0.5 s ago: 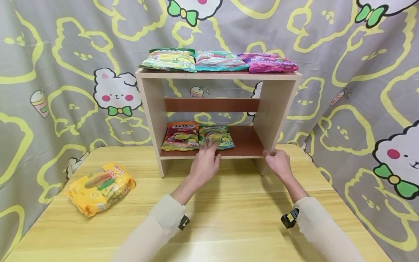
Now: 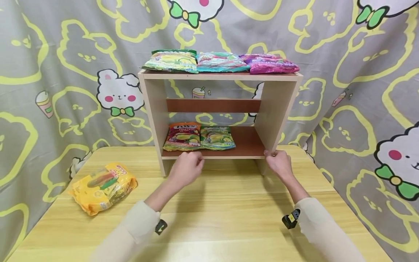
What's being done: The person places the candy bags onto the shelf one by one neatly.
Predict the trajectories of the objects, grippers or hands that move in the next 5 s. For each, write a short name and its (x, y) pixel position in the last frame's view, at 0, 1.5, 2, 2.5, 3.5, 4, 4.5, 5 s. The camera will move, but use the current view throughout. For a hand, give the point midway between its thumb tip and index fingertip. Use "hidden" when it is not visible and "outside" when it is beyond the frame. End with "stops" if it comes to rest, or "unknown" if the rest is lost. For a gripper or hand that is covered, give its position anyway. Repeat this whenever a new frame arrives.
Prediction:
yellow candy bag: (103, 188) (108, 189) (109, 189) (109, 189) (145, 197) (166, 201) (187, 202) (191, 200)
left hand: (202, 164) (107, 165) unknown

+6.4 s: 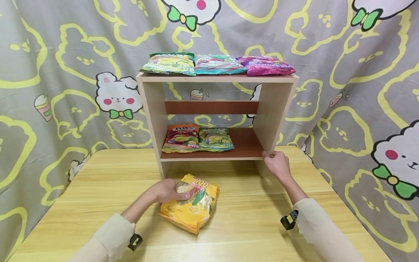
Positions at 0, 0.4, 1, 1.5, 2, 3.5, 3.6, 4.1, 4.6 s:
yellow candy bag: (190, 202) (190, 202) (192, 201) (194, 200) (196, 200) (198, 200) (198, 200) (200, 198) (210, 190)
left hand: (181, 199) (183, 198) (184, 186) (187, 190) (189, 188) (195, 192) (194, 192) (196, 190) (206, 181)

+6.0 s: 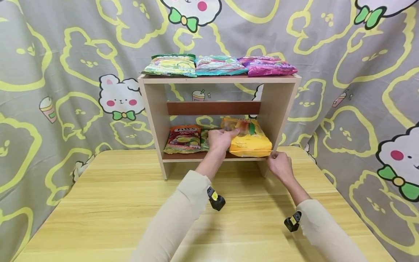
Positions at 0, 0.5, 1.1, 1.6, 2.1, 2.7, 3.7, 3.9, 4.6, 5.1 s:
left hand: (235, 134) (238, 138) (236, 135) (235, 129) (231, 130) (235, 130) (243, 144) (243, 144) (246, 148) (246, 148)

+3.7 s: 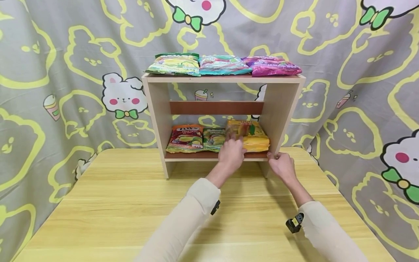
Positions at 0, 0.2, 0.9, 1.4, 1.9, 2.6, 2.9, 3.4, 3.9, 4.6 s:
left hand: (245, 144) (245, 145) (249, 148) (249, 148) (245, 142) (166, 124) (154, 136) (165, 155) (166, 158) unknown

